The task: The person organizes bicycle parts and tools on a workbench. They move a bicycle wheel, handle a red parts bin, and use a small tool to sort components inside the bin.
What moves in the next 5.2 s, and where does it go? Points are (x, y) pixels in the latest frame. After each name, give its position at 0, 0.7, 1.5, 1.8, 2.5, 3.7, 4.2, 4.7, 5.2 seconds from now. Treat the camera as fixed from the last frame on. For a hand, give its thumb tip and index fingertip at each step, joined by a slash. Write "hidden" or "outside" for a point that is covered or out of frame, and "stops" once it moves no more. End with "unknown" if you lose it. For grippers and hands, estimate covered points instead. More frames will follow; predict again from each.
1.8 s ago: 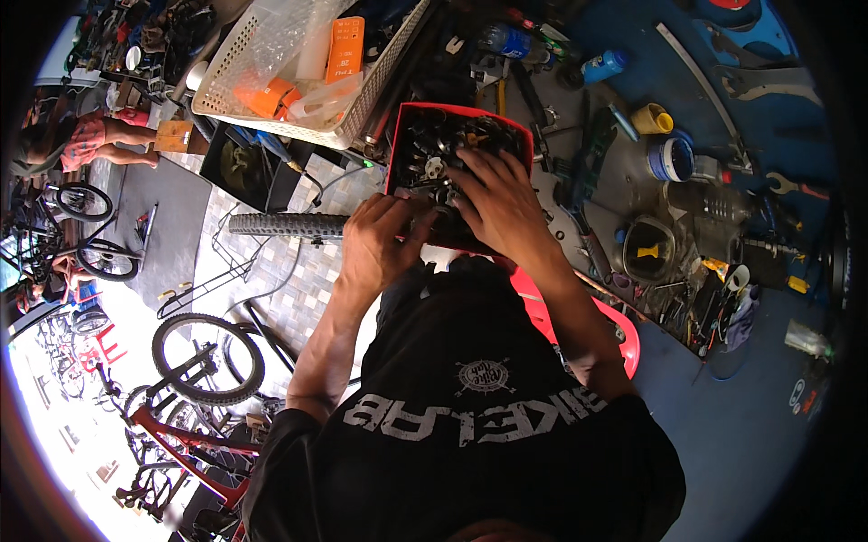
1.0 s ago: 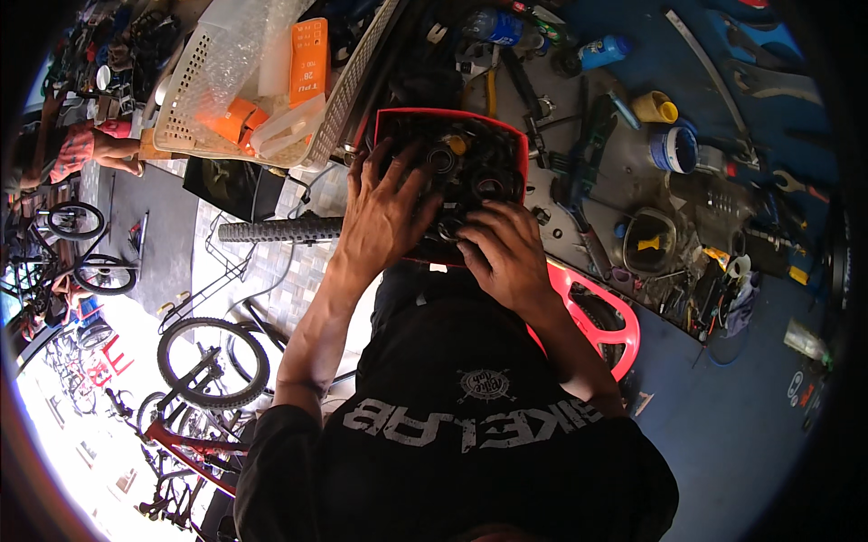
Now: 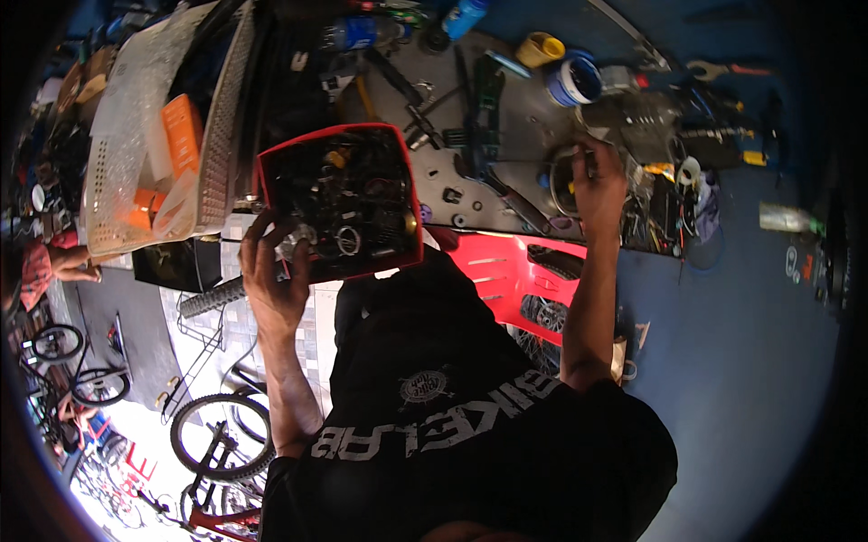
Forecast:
purple-handled scissors: hidden (576, 230) (552, 216) (555, 199) (450, 119) (339, 133) (414, 179) (385, 160) (341, 157)
left hand: (300, 245)/(288, 223) (303, 247)/(297, 230) (377, 249)/(353, 198) (370, 247)/(340, 200) (369, 197)/(312, 148) (366, 260)/(334, 246) (363, 256)/(332, 246) stops
right hand: (575, 154)/(578, 140) (573, 235)/(576, 228) (538, 212)/(552, 210) (538, 201)/(547, 196) (407, 139)/(403, 123) (315, 154)/(310, 142) (370, 195)/(365, 181) (347, 177)/(343, 164) (312, 178)/(307, 169)

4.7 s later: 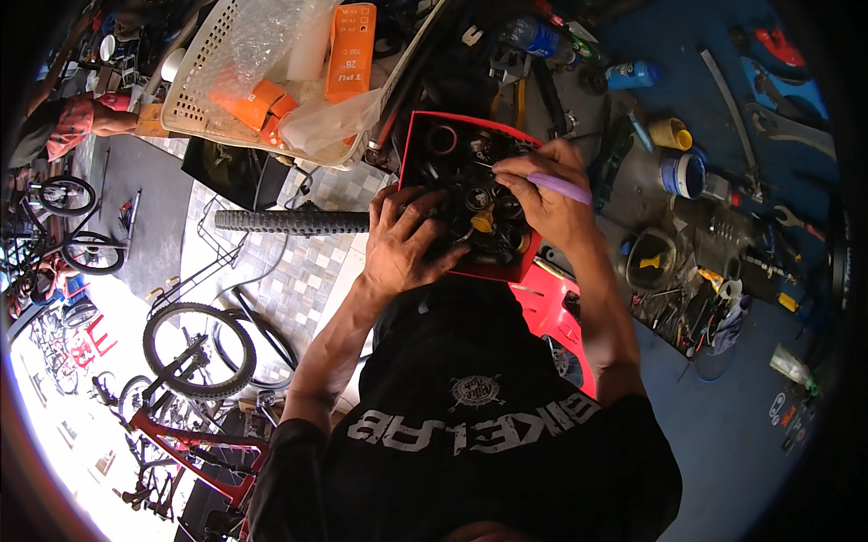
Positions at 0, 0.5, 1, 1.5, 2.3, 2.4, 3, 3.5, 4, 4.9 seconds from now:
purple-handled scissors: (537, 179) (494, 154) (493, 129) (530, 175) (511, 212) (519, 201) (509, 167) (476, 162) (488, 187) (514, 183)
left hand: (460, 248)/(437, 231) (462, 246)/(439, 227) (463, 247)/(442, 228) (464, 245)/(445, 223) (474, 242)/(438, 181) (476, 244)/(440, 180) (480, 244)/(443, 186) (479, 244)/(443, 188) (479, 242)/(441, 189) (427, 208)/(401, 188)
right hand: (493, 175)/(495, 162) (454, 158)/(454, 147) (457, 146)/(463, 135) (492, 184)/(495, 176) (474, 211)/(471, 198) (481, 206)/(480, 192) (467, 184)/(471, 173) (448, 166)/(443, 152) (462, 176)/(447, 160) (472, 190)/(463, 174)

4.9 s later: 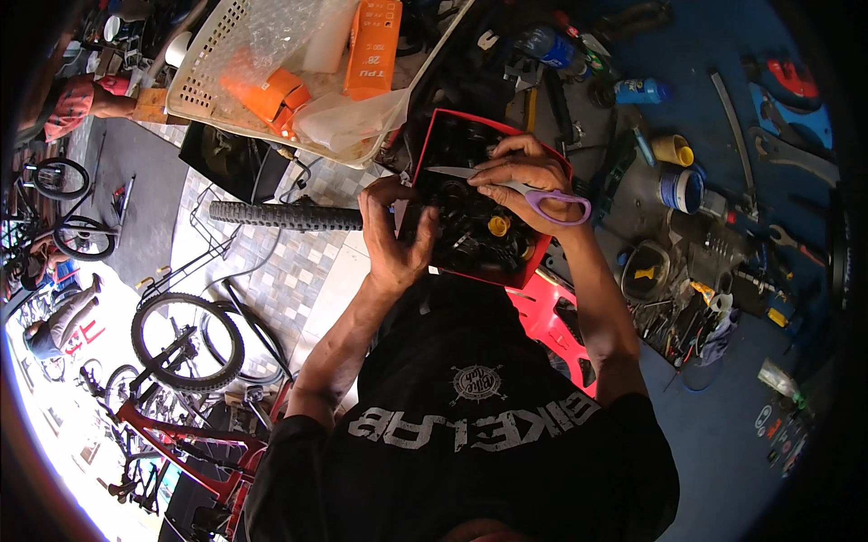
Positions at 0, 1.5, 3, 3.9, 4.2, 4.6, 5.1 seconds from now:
purple-handled scissors: (522, 191) (456, 200) (557, 230) (511, 185) (533, 177) (536, 190) (486, 187)
small metal bicycle part: (404, 214) (411, 177) (405, 219) (406, 190) stops
left hand: (434, 211)/(410, 189) (405, 179)/(403, 171) (428, 211)/(426, 197) (469, 231)/(440, 198) (465, 230)/(439, 203) stops
right hand: (480, 195)/(473, 179) (440, 195)/(440, 165) (528, 210)/(539, 195) (473, 168)/(490, 159) (489, 166)/(501, 163) (490, 179)/(503, 176) (451, 172)/(465, 159)

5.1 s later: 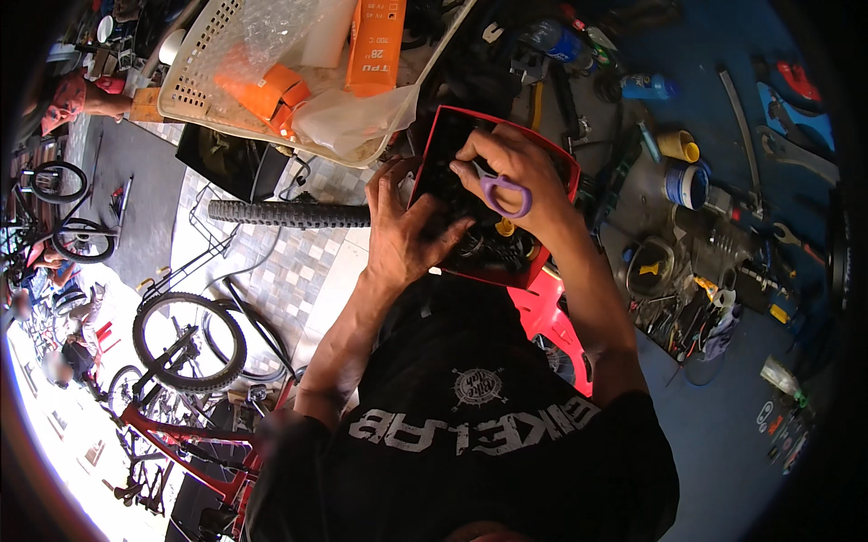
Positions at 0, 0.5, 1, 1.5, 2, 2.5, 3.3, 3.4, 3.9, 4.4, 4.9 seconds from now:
purple-handled scissors: (492, 184) (533, 194) (511, 196) (536, 183) (530, 211) (511, 210) (525, 222) (530, 225) (513, 186) (498, 206) (506, 205)
left hand: (465, 224)/(441, 201) (462, 219)/(442, 198) (462, 218)/(442, 196) (462, 218)/(441, 197) (462, 213)/(441, 196) (452, 208)/(438, 196) (446, 210)/(437, 197) (446, 209)/(437, 198) (447, 207)/(437, 197) stops
right hand: (457, 169)/(471, 156) (499, 173)/(511, 165) (473, 181)/(483, 170) (499, 159)/(513, 155) (487, 184)/(497, 171) (466, 194)/(478, 181) (481, 208)/(488, 192) (486, 211)/(493, 195) (475, 159)/(479, 142) (481, 179)/(472, 154) (493, 176)/(480, 148)

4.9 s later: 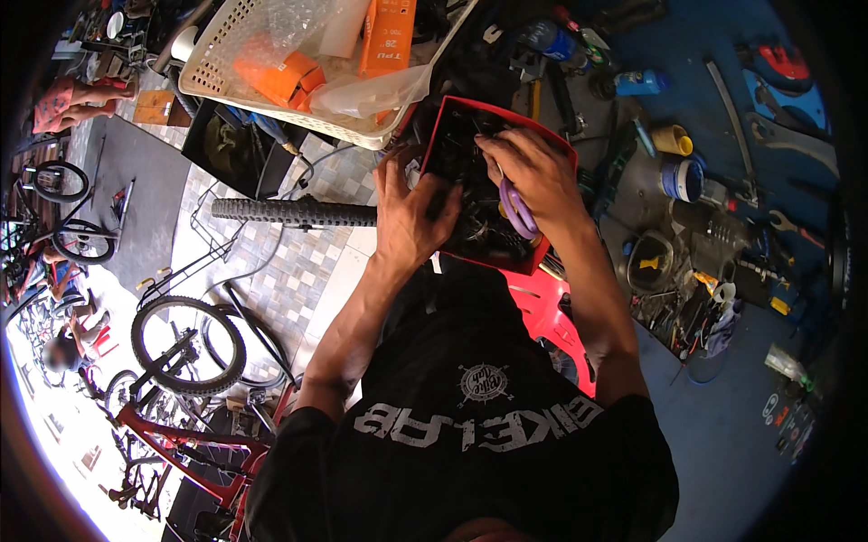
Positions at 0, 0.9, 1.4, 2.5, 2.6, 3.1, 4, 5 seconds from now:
purple-handled scissors: (509, 194) (529, 188) (554, 200) (595, 215) (607, 228) (543, 252) (550, 172) (500, 238)
left hand: (453, 192)/(443, 183) (459, 106)/(463, 90) (483, 103)/(481, 87) (461, 135)/(455, 99) (462, 153)/(460, 107) (443, 200)/(463, 142) (451, 208)/(459, 126) (452, 171)/(447, 119)
right hand: (496, 166)/(483, 139) (502, 158)/(498, 135) (523, 177)/(523, 156) (566, 197)/(568, 177) (574, 209)/(579, 197) (521, 252)/(522, 239) (513, 168)/(520, 157) (476, 232)/(483, 225)

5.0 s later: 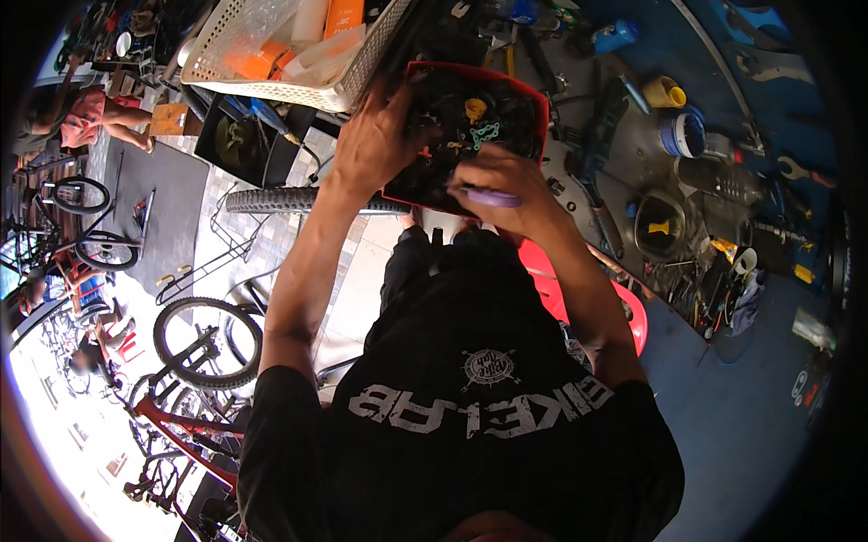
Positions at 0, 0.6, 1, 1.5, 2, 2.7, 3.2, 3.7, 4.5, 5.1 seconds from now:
purple-handled scissors: (481, 194) (547, 148) (504, 206) (532, 150) (496, 191) (542, 162) (499, 186) (515, 176) (508, 190) (514, 180)
left hand: (430, 135)/(417, 86) (418, 170)/(428, 108) (424, 173)/(433, 167) (417, 140)/(429, 117) (411, 112)/(427, 93) (424, 166)/(427, 114) (400, 137)/(403, 104) (425, 115)/(423, 84) (420, 148)/(451, 95) (422, 136)/(457, 92)
right hand: (458, 190)/(463, 182) (504, 144)/(514, 136) (486, 210)/(490, 202) (501, 151)/(511, 144) (465, 187)/(469, 180) (503, 166)/(514, 160) (470, 186)/(478, 179) (482, 183)/(490, 174) (479, 191)/(489, 185) (479, 175)/(488, 168)

